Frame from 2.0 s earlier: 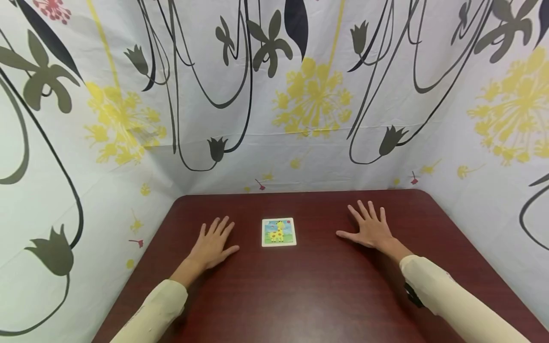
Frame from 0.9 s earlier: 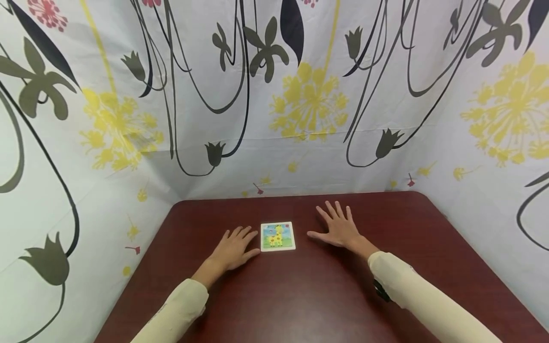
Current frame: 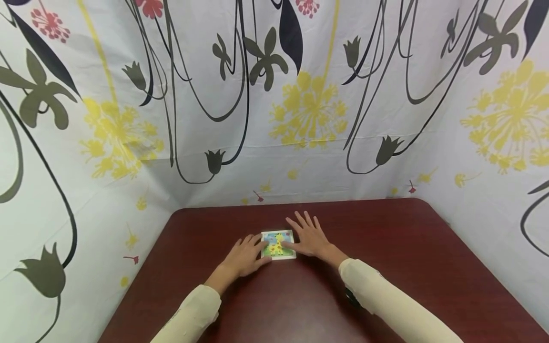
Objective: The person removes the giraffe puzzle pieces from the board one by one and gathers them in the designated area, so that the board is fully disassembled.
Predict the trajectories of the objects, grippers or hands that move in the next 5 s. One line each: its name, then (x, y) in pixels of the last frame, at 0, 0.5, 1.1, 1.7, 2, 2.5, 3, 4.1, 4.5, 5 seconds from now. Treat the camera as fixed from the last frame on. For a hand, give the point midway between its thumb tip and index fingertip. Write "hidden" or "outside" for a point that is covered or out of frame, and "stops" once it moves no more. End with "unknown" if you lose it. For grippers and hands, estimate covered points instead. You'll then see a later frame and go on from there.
light blue corner puzzle piece: (269, 237) (269, 237) (269, 237) (269, 237) (269, 237) (267, 237) (270, 234) (300, 227) (300, 229) hidden
right hand: (290, 231) (282, 232) (275, 236) (275, 238) (275, 238) (274, 234) (278, 230) (307, 224) (308, 225) (298, 228)

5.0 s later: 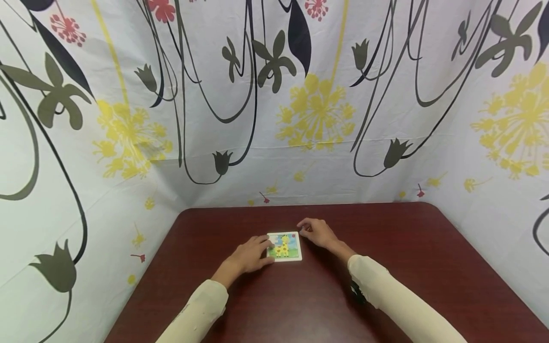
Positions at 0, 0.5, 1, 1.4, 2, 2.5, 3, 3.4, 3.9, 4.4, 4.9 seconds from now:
giraffe head puzzle piece: (284, 238) (284, 238) (284, 238) (284, 238) (283, 236) (282, 237) (282, 237) (291, 231) (307, 228) (316, 227) (319, 228)
right hand: (304, 230) (295, 234) (286, 237) (284, 238) (284, 239) (284, 236) (288, 232) (297, 227) (312, 222) (323, 223) (325, 225)

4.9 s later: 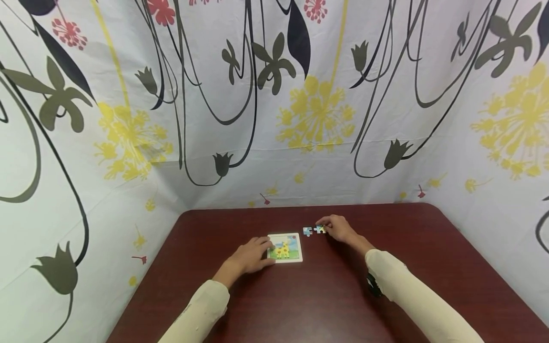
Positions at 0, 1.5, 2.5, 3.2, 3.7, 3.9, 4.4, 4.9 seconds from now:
blue corner puzzle piece with red mark: (293, 239) (293, 239) (293, 239) (294, 239) (293, 237) (293, 236) (308, 230) (324, 224)
right hand: (325, 226) (309, 233) (295, 242) (295, 241) (296, 235) (298, 232) (315, 225) (328, 221)

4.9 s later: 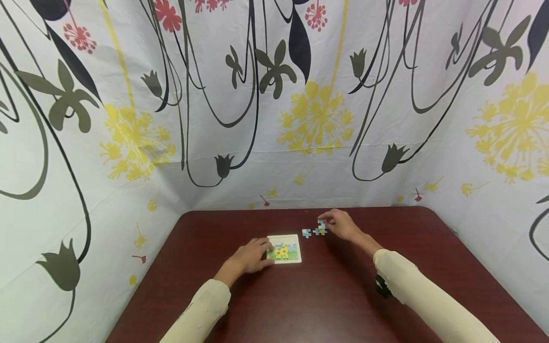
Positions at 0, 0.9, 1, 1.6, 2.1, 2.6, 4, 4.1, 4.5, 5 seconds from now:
blue corner puzzle piece with red mark: (323, 225) (333, 231) stops
blue and yellow edge puzzle piece: (276, 249) (276, 249) (276, 249) (276, 249) (276, 249) (276, 249) (273, 247) (274, 247) (284, 244) (301, 239)
right hand: (327, 222) (337, 227) (337, 227) (335, 227) (312, 233) (291, 240) (282, 246) (283, 245) (293, 241) (311, 236)

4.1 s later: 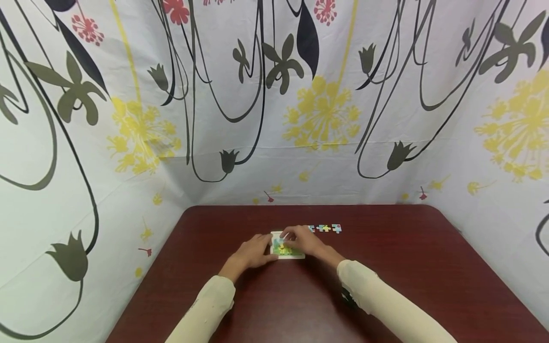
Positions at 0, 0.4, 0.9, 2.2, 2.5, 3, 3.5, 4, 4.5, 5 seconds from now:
blue and yellow edge puzzle piece: (279, 243) (288, 240) (305, 236) (312, 238) stops
right hand: (288, 241) (298, 237) (315, 233) (320, 235) (317, 235) (302, 239) (292, 241) (292, 242) (290, 238) (293, 235)

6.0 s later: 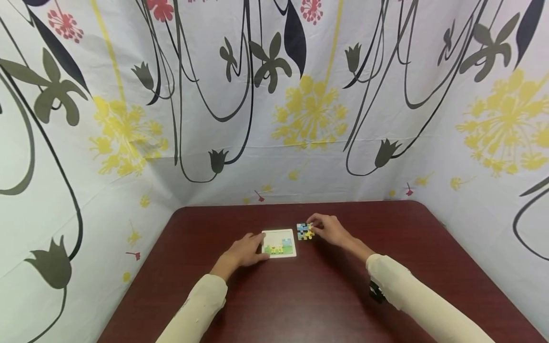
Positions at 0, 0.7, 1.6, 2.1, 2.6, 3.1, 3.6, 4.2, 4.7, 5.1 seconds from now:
blue and green edge puzzle piece: (287, 243) (287, 243) (287, 243) (287, 243) (287, 243) (288, 242) (287, 241) (294, 235) (314, 230) (327, 229)
right hand: (314, 227) (323, 228) (320, 229) (310, 232) (293, 238) (290, 242) (291, 239) (298, 232) (318, 226) (332, 225)

